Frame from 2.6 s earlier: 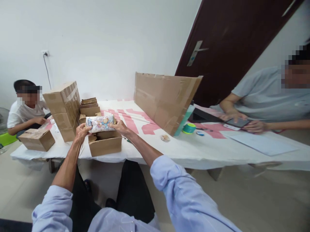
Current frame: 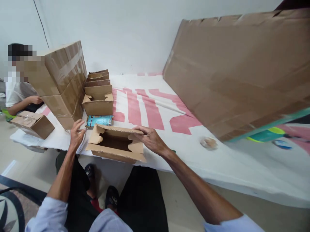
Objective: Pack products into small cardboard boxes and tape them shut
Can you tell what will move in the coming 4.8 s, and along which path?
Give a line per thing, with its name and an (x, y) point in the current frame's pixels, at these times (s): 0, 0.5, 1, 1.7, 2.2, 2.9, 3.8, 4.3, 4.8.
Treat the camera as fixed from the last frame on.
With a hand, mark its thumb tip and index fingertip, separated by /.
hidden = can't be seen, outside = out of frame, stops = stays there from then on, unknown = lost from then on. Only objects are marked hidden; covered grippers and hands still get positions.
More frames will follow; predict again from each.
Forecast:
small cardboard box: (116, 144) (101, 130) (98, 127) (99, 100) stops
green utility knife: (160, 146) (160, 146) (160, 146) (160, 146) (160, 146) (160, 146) (151, 150) (150, 145) (150, 141)
left hand: (88, 128)/(86, 122) (85, 149)/(85, 151) (103, 139)/(101, 144) (103, 110)/(101, 115) unknown
right hand: (132, 132)/(130, 133) (115, 118)/(115, 119) (126, 128)/(125, 128) (128, 138)/(126, 139) (126, 137)/(126, 138) (156, 144)/(156, 139) (155, 151)/(153, 142) (156, 149)/(152, 146) (150, 141)/(148, 137)

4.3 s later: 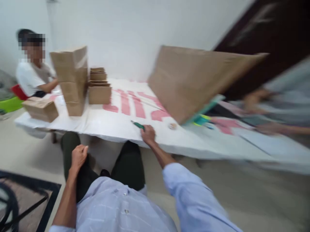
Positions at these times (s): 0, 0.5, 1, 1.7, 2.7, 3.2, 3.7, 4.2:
left hand: (88, 147)/(87, 153) (90, 138)/(89, 139) (97, 131)/(96, 130) (100, 131)/(99, 129) (91, 137)/(91, 134) (82, 148)/(84, 143) (82, 146)/(84, 145) (74, 137)/(73, 134)
right hand: (142, 129)/(140, 128) (138, 125)/(137, 122) (138, 123)/(136, 119) (173, 122)/(170, 120) unknown

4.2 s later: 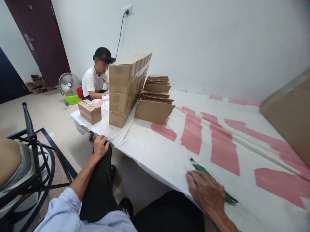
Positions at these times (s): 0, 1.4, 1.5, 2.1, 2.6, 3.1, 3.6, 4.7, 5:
small cardboard box: (90, 111) (111, 124) (114, 126) (125, 135) (147, 157) (157, 162) (163, 166) (156, 170) (156, 170)
green utility knife: (209, 177) (209, 177) (209, 177) (209, 177) (209, 177) hidden hidden (212, 167) (212, 156)
left hand: (106, 142)/(107, 138) (118, 132)/(112, 125) (121, 133)/(116, 127) (114, 127)/(110, 126) (128, 158)/(131, 138) (131, 166)/(131, 139) (145, 180)/(141, 143) (135, 173)/(129, 156) (135, 172)/(132, 159)
right hand: (189, 175)/(186, 174) (187, 171)/(185, 172) (187, 171)/(185, 171) (171, 158)/(170, 151) (174, 156)/(175, 145) (187, 162)/(186, 150) (200, 165)/(195, 155) (226, 179)/(221, 178) (237, 166)/(228, 171)

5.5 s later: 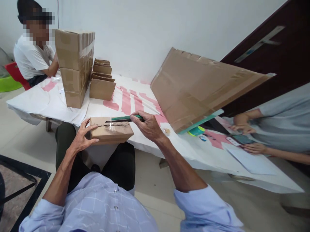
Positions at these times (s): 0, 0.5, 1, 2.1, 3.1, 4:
small cardboard box: (111, 130) (110, 130) (111, 132) (106, 125) (107, 128) (109, 127)
green utility knife: (126, 119) (128, 120) (125, 120) (141, 111) (151, 123) (151, 123)
left hand: (99, 140)/(97, 127) (99, 134)/(96, 127) (101, 138)/(98, 124) (97, 131)/(92, 114) (99, 134)/(97, 118) (101, 135)/(99, 118)
right hand: (130, 116)/(130, 120) (132, 118)/(133, 123) (130, 120)/(129, 123) (142, 111)/(141, 113) (111, 117)/(110, 118) (115, 106)/(116, 109)

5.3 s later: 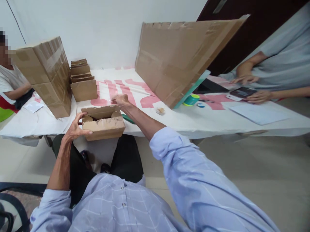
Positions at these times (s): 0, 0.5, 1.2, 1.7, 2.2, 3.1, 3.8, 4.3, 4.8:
small cardboard box: (103, 123) (101, 119) (97, 115) stops
crumpled ball of tape: (160, 111) (160, 111) (160, 111) (160, 111) (165, 104) (151, 120) (106, 147) (101, 153) (102, 153)
strip of clear tape: hidden (101, 116) (111, 131) (131, 145) (145, 141) (158, 141) (115, 154) (108, 151) (108, 148)
left hand: (93, 133)/(88, 115) (93, 124)/(86, 109) (88, 116)/(81, 107) (129, 108)/(129, 106) (166, 104)/(165, 104) (154, 113)/(158, 117) (113, 156)/(108, 139) (102, 155)/(101, 147) (104, 155)/(102, 147)
right hand: (111, 99)/(113, 99) (102, 114)/(106, 115) (111, 126)/(109, 126) (127, 135)/(125, 135) (145, 138)/(140, 140) (160, 137)/(156, 138) (113, 149)/(112, 150) (111, 149)/(106, 151) (111, 148)/(106, 149)

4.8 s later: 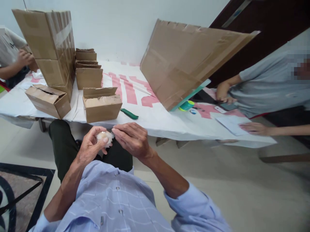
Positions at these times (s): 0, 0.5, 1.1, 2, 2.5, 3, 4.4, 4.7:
crumpled ball of tape: (105, 139) (104, 138) (103, 138) (104, 138) (104, 136) (100, 132) (101, 123) (101, 123)
left hand: (110, 138)/(106, 132) (110, 135)/(104, 132) (109, 135)/(104, 131) (110, 135)/(107, 135) (108, 134)/(106, 132) (103, 130)/(102, 129) (103, 122)/(101, 115) (104, 122)/(101, 115)
right hand: (115, 134)/(109, 134) (112, 133)/(107, 134) (111, 131)/(107, 133) (111, 132)/(106, 132) (110, 130)/(104, 128) (106, 126)/(100, 128) (109, 138)/(104, 143) (110, 137)/(106, 144)

